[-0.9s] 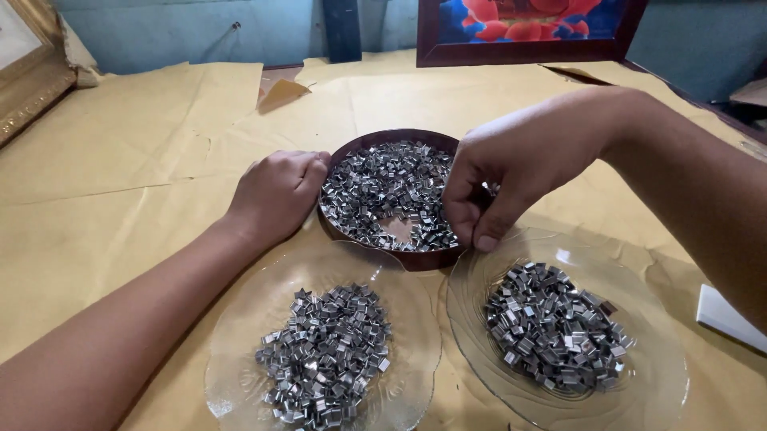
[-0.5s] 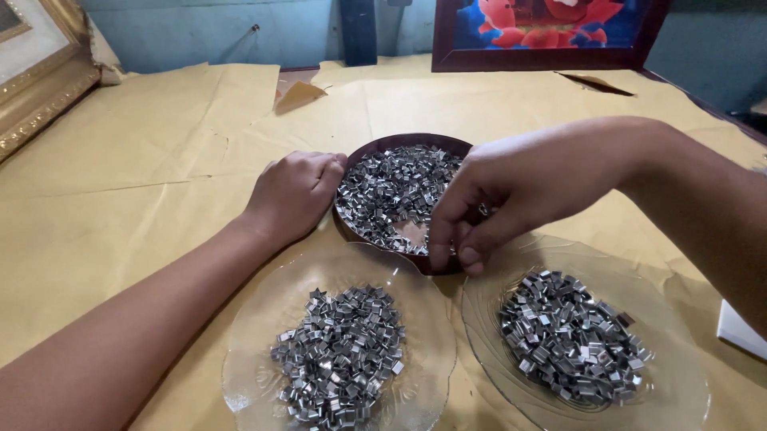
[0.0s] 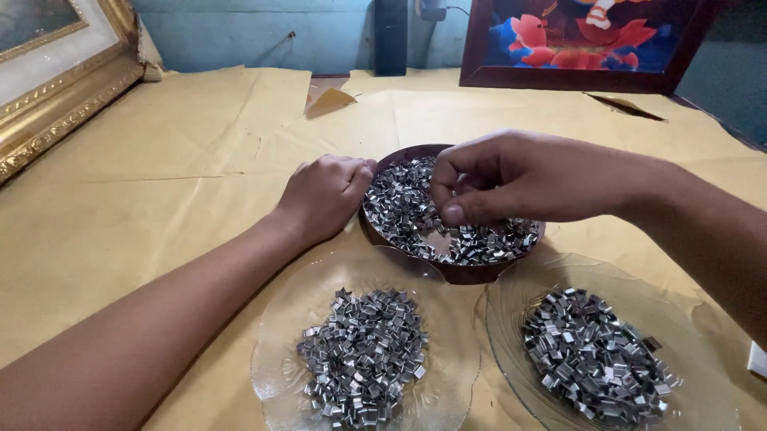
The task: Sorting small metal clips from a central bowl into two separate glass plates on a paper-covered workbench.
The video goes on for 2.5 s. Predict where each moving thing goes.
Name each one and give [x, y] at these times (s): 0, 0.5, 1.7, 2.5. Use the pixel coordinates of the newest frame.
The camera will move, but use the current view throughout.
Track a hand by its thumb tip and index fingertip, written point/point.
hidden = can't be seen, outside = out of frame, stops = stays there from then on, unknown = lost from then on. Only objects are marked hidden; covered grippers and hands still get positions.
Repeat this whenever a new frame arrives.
small metal clip: hidden [425, 249] [433, 226] [416, 222]
right hand: [443, 216]/[449, 225] [430, 254]/[433, 248] [446, 233]/[447, 218] [418, 221]/[413, 217]

